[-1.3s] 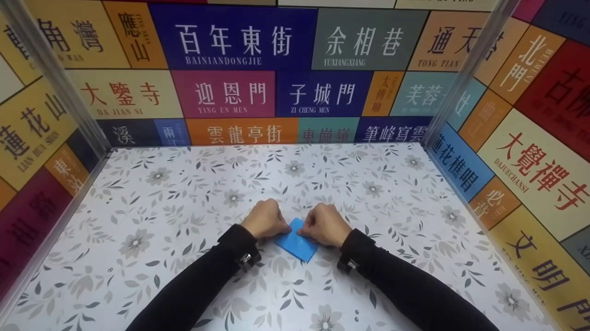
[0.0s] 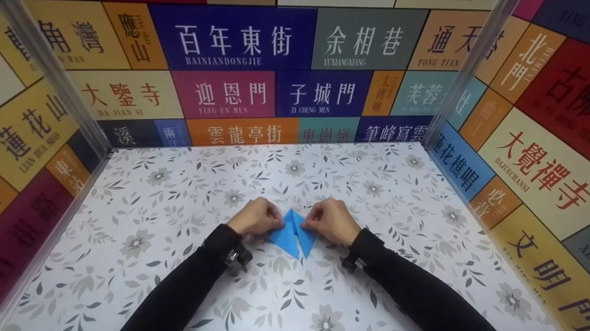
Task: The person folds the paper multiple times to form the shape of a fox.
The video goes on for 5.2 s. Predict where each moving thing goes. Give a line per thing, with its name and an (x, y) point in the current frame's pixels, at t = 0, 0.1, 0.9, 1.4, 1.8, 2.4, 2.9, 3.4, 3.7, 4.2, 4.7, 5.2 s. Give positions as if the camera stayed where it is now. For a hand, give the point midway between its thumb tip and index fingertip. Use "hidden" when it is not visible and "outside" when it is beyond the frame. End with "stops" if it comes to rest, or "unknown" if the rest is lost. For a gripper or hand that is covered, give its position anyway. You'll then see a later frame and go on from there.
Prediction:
folded blue origami paper: (292, 234) (292, 234) (291, 233) (285, 220) (281, 209) (277, 205) (281, 208) (294, 208) (298, 219) (295, 221) stops
left hand: (287, 220) (287, 219) (295, 215) (290, 203) (284, 193) (282, 195) (288, 200) (296, 203) (298, 214) (298, 230) (296, 235) (295, 238)
right hand: (310, 220) (310, 218) (307, 218) (310, 211) (315, 205) (318, 207) (320, 210) (322, 210) (324, 211) (322, 213) (317, 221) (308, 228)

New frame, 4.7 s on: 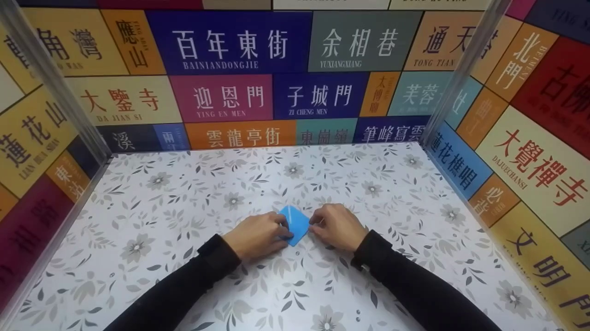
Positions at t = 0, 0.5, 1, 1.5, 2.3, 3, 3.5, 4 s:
left hand: (296, 237) (295, 240) (294, 239) (298, 234) (290, 228) (272, 218) stops

